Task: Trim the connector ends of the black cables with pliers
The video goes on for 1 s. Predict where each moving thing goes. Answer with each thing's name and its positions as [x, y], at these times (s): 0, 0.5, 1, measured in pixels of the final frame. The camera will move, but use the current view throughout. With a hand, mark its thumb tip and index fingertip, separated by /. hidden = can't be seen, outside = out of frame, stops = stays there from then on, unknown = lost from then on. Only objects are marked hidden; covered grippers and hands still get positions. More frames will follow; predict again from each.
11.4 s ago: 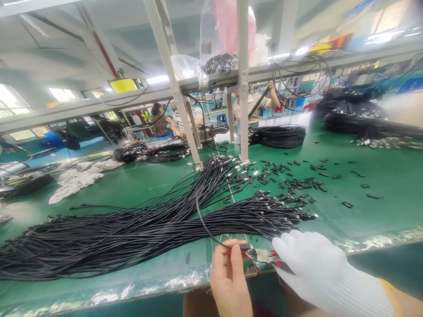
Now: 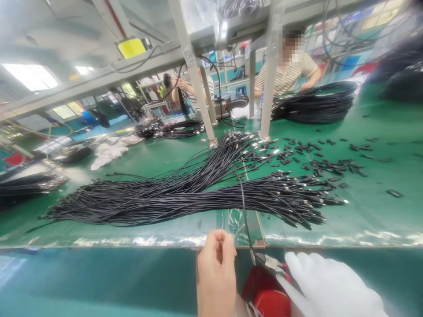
red-handled cutting pliers: [276, 265] [290, 264] [308, 262]
black cable with metal connector: [245, 218] [252, 214] [278, 221]
left hand: [231, 232]/[233, 248] [261, 258]/[261, 243] [264, 242]/[279, 253]

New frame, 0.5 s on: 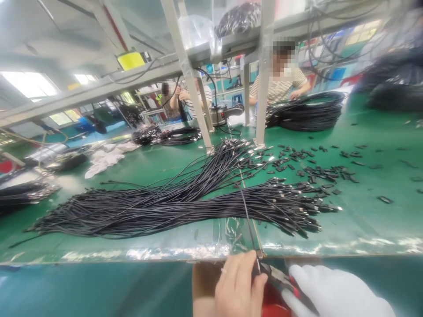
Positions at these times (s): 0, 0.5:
red-handled cutting pliers: [288, 275] [306, 273]
black cable with metal connector: [249, 224] [274, 231]
left hand: [258, 270]/[258, 254] [261, 254]/[276, 265]

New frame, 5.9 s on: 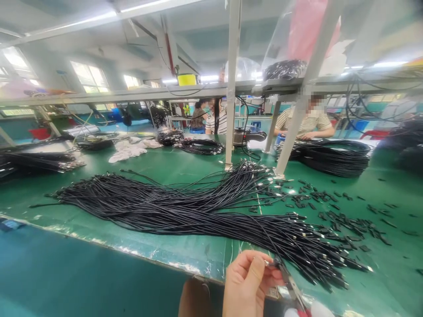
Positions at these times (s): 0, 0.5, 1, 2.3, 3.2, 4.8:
red-handled cutting pliers: hidden hidden [325, 251] [285, 259] [277, 262] [299, 261]
black cable with metal connector: [270, 249] [257, 229] [269, 237] [261, 229] [260, 238] hidden
left hand: [266, 255]/[271, 263] [229, 244]/[232, 248] [251, 249]/[254, 256] [269, 252]/[274, 251] [265, 248]/[264, 242] unknown

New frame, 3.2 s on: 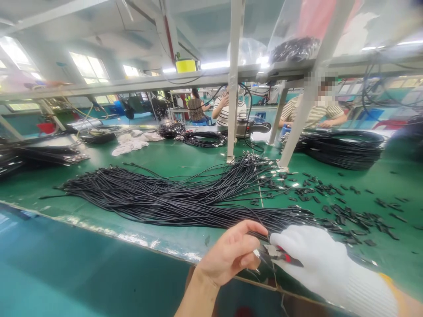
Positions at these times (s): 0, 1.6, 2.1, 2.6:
red-handled cutting pliers: [276, 254] [299, 254] [282, 258] [284, 268]
black cable with metal connector: [259, 231] hidden [269, 251] [269, 250]
right hand: [281, 245]/[282, 249] [283, 258]/[285, 284] [266, 270]/[255, 275] [259, 279]/[245, 283]

